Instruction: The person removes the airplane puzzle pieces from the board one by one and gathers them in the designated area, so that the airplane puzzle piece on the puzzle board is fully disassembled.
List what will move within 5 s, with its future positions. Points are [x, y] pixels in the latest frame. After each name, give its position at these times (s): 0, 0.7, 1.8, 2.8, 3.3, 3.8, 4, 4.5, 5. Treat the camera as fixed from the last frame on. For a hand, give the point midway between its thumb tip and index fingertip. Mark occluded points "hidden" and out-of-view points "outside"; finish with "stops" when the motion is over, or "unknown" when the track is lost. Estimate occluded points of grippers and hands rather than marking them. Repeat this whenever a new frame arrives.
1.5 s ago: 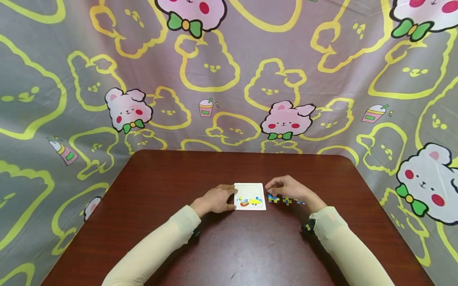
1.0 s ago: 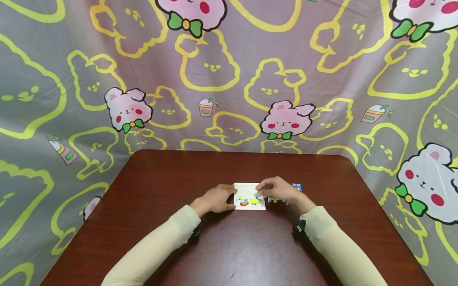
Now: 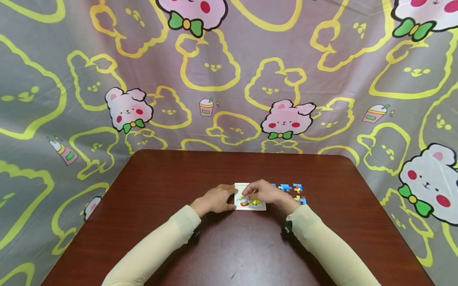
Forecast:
white and red corner puzzle piece: [241, 203] [241, 203] [241, 202] [241, 201] [250, 203] [259, 205] [263, 207] [271, 210] [275, 212]
right hand: [245, 198] [243, 199] [244, 199] [242, 198] [250, 198] [260, 201] [264, 202] [273, 205] [276, 207]

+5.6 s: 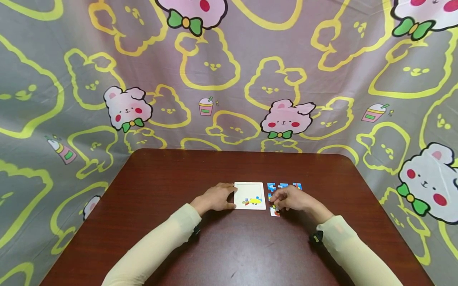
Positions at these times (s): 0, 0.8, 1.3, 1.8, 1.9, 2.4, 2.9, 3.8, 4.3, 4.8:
yellow and white edge puzzle piece: [250, 203] [250, 203] [250, 203] [250, 203] [250, 203] [250, 202] [250, 201] [255, 202] [266, 203] [276, 206]
right hand: [275, 205] [261, 199] [254, 199] [251, 200] [251, 200] [250, 199] [250, 200] [255, 198] [265, 199] [276, 202]

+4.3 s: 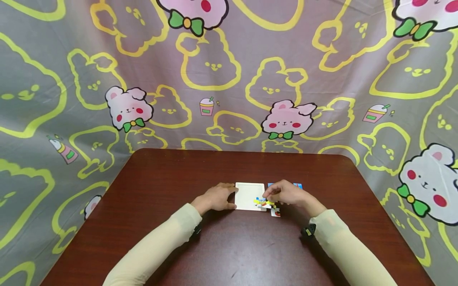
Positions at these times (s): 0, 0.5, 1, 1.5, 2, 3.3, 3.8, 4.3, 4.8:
yellow and white edge puzzle piece: [266, 203] [277, 206] [285, 209] [290, 212] stops
right hand: [266, 200] [276, 202] [285, 205] [289, 208] [289, 207] [263, 199] [260, 200] stops

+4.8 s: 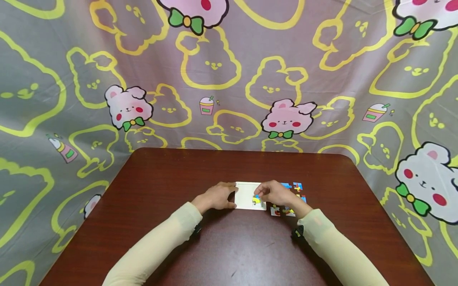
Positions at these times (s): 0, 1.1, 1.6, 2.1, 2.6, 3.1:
yellow, blue and white corner puzzle piece: [257, 199] [268, 199] [280, 201] [291, 204] [300, 207] [304, 210]
right hand: [257, 198] [269, 195] [280, 196] [293, 199] [300, 203] [304, 206]

